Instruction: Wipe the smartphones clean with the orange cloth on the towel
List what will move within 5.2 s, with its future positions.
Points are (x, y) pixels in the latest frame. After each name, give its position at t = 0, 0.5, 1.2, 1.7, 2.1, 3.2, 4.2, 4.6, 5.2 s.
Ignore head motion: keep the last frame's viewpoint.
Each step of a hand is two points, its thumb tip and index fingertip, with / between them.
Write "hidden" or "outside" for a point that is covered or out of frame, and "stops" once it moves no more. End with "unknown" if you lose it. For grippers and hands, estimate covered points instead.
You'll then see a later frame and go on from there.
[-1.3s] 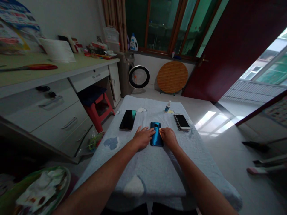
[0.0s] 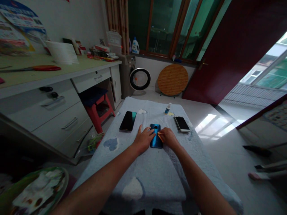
blue smartphone: (156, 136) (156, 136) (156, 136) (156, 136) (156, 136) (158, 134) (170, 124) (180, 126) (184, 120)
orange cloth: (160, 135) (151, 126) (149, 143) (151, 122) (160, 125) (166, 134) (169, 136) stops
left hand: (153, 138)/(157, 135) (169, 166)/(164, 149) (169, 166)/(164, 148) (169, 166)/(164, 148) (169, 166)/(165, 148) (161, 147)/(155, 131) (170, 139)/(170, 131) (170, 144)/(170, 133) (153, 137)/(153, 130)
right hand: (159, 134)/(159, 136) (151, 126)/(151, 129) (149, 142)/(149, 145) (152, 122)/(152, 122) (160, 125)/(159, 126) (169, 139)/(168, 132) (167, 129)/(166, 129) (175, 132)/(182, 126) (182, 126)/(187, 119)

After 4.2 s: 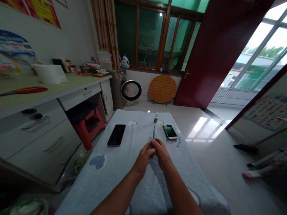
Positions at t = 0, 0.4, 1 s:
blue smartphone: (154, 134) (165, 134) (170, 128)
left hand: (154, 150)/(156, 141) (157, 153)/(157, 142) (142, 148)/(142, 142)
right hand: (153, 139)/(153, 139) (162, 141)/(169, 134) (169, 134)/(174, 127)

